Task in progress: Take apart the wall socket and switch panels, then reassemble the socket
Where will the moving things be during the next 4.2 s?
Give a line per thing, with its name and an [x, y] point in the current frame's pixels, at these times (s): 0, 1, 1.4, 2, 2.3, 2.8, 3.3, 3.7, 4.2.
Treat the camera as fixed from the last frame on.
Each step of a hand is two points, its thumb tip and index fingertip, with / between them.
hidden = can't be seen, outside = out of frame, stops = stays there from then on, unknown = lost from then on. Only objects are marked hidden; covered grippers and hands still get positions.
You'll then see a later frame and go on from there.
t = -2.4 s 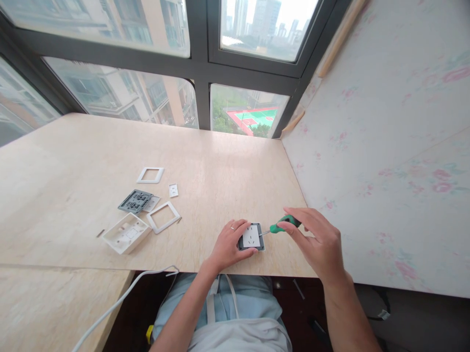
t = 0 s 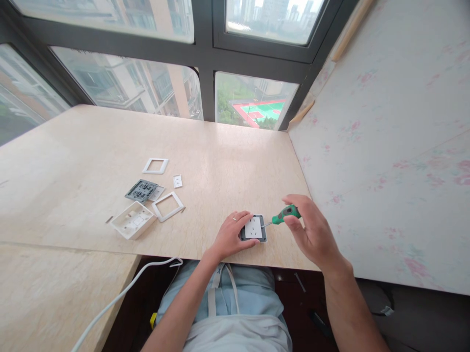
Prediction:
green-handled screwdriver: [281, 217] [281, 220] [277, 222] [283, 219] [280, 218] [290, 222] [295, 221] [290, 207] [262, 179]
right hand: [286, 217]/[282, 203] [276, 217]/[276, 206] [289, 220]/[275, 218] [275, 216]/[290, 209] [276, 212]/[290, 206] [301, 199]/[303, 198] [312, 197]/[309, 200] [307, 187]/[305, 191] [277, 164]/[279, 170]

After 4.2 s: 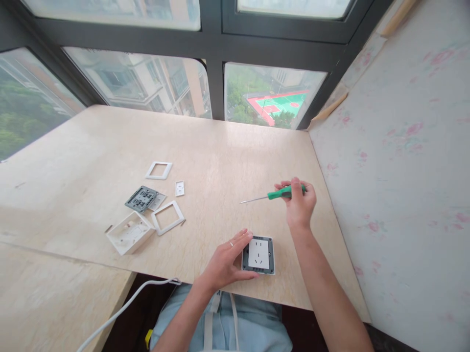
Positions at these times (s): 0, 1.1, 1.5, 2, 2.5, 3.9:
green-handled screwdriver: [274, 195] [242, 203] stops
white and grey socket in back box: [258, 254] [258, 256] [256, 258] [256, 264] [259, 262] [258, 255]
small metal screw: [182, 223] [182, 223] [182, 223] [182, 225] hidden [247, 235]
left hand: [257, 278]/[254, 236] [260, 277]/[254, 238] [260, 284]/[254, 235] [259, 280]/[255, 244] [260, 278]/[253, 248] [257, 278]/[253, 237]
right hand: [295, 178]/[296, 184] [248, 197]/[250, 198] [253, 188]/[253, 187] [186, 224]/[186, 226] [184, 228]/[188, 228] [245, 231]/[244, 225]

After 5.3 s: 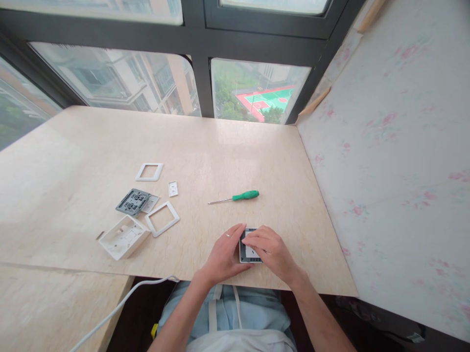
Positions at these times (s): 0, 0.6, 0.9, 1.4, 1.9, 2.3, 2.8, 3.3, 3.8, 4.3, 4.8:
right hand: [248, 242]/[243, 244] [248, 243]/[241, 248] [249, 245]/[240, 245] [250, 249]/[244, 247] [251, 249]/[243, 247] [251, 249]/[244, 243] [244, 268]/[242, 224] [243, 269]/[243, 228] [244, 270]/[242, 227] [256, 221]/[256, 201] [247, 204]/[245, 197]

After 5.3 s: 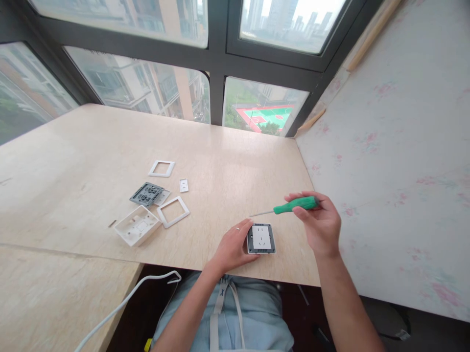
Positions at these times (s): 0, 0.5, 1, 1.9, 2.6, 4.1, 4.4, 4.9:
green-handled screwdriver: [285, 208] [282, 235] [279, 232] [278, 233] [269, 223] [275, 231] stops
right hand: [293, 208]/[302, 195] [284, 240]/[289, 222] [280, 238]/[284, 222] [280, 238]/[285, 222] [267, 232]/[270, 206] [284, 235]/[271, 208] [271, 233]/[268, 215] [271, 234]/[269, 217]

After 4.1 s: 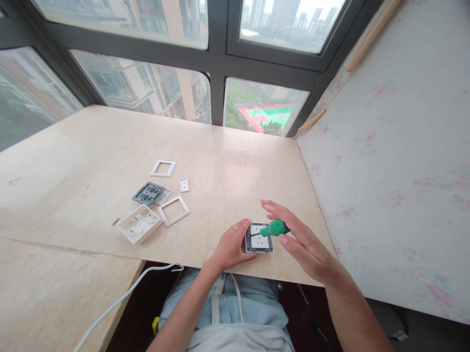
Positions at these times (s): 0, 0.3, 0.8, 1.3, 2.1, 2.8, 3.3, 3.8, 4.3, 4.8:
right hand: [278, 235]/[266, 209] [265, 232]/[263, 216] [266, 234]/[264, 217] [270, 241]/[257, 221] [273, 235]/[262, 215] [268, 234]/[260, 213] [274, 238]/[258, 215] [264, 238]/[256, 216] [259, 226]/[273, 221] [270, 234]/[263, 220]

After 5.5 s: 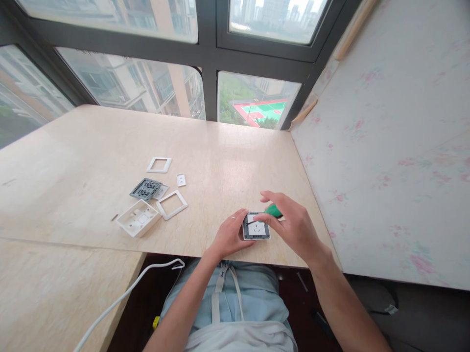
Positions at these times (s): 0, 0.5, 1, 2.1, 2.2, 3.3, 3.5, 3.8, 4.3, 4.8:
green-handled screwdriver: [267, 214] [261, 213] [262, 211] [263, 211] [263, 211] [261, 211] [259, 212] [261, 209] [257, 217] [259, 210]
right hand: [259, 217]/[260, 197] [263, 217]/[257, 195] [269, 209]/[256, 190] [266, 217]/[261, 194] [266, 217]/[261, 193] [272, 213]/[260, 192] [265, 216]/[260, 199] [257, 214]/[261, 200] [263, 220]/[257, 207] [259, 208]/[259, 199]

